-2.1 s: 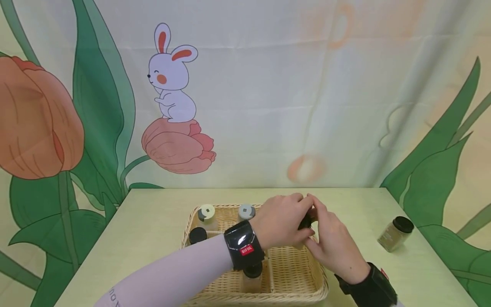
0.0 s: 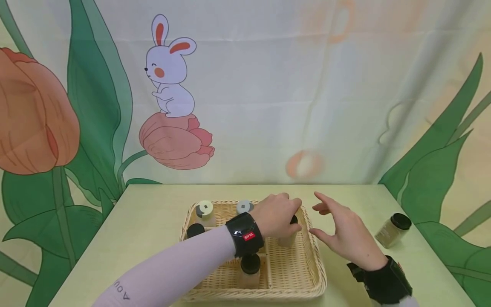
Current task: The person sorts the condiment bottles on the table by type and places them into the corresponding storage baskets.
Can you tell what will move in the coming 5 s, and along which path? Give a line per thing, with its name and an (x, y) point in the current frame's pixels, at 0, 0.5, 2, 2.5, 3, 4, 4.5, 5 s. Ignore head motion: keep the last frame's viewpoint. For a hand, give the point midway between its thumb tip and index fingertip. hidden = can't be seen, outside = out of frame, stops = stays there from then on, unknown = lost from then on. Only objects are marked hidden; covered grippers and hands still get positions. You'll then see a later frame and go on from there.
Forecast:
black-capped jar of beige seasoning: (288, 234) (287, 237) (285, 245) (284, 245) (286, 244) stops
black-capped jar of greenish-brown spice: (393, 230) (393, 230) (388, 235) (387, 235) (387, 235) (387, 236) (388, 233) (379, 222)
left hand: (296, 216) (293, 219) (292, 231) (291, 231) (291, 229) (281, 225) (278, 224) (286, 221)
right hand: (310, 209) (344, 197) (392, 219) (392, 219) (393, 219) (392, 221) (393, 217) (386, 206)

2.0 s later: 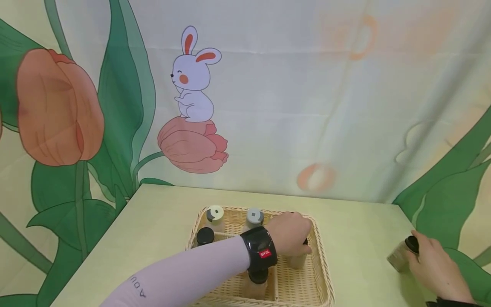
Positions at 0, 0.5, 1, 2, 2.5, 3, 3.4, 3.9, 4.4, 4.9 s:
black-capped jar of greenish-brown spice: (403, 253) (402, 253) (402, 253) (402, 255) (404, 252) (395, 239) (381, 237) (350, 244) (336, 256) (333, 261)
left hand: (303, 242) (301, 242) (301, 240) (292, 235) (289, 234) (298, 231) (305, 231) (324, 232) (334, 244) (332, 257)
right hand: (404, 238) (405, 238) (405, 239) (404, 240) (406, 236) (399, 224) (384, 222) (351, 233) (336, 244) (331, 248)

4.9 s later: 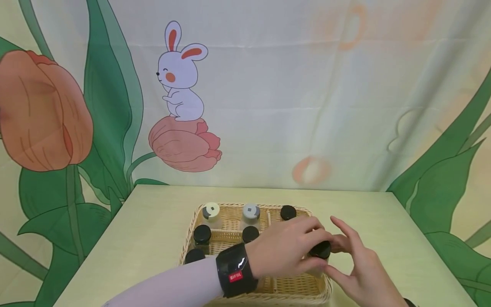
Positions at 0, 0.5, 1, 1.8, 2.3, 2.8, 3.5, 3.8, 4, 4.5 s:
black-capped jar of greenish-brown spice: (318, 256) (315, 261) (316, 261) (313, 257) (307, 258) (303, 261) (298, 265) (298, 267) stops
left hand: (326, 249) (321, 254) (321, 253) (317, 247) (310, 248) (305, 251) (301, 257) stops
right hand: (324, 239) (318, 242) (317, 242) (322, 241) (325, 237) (328, 233) stops

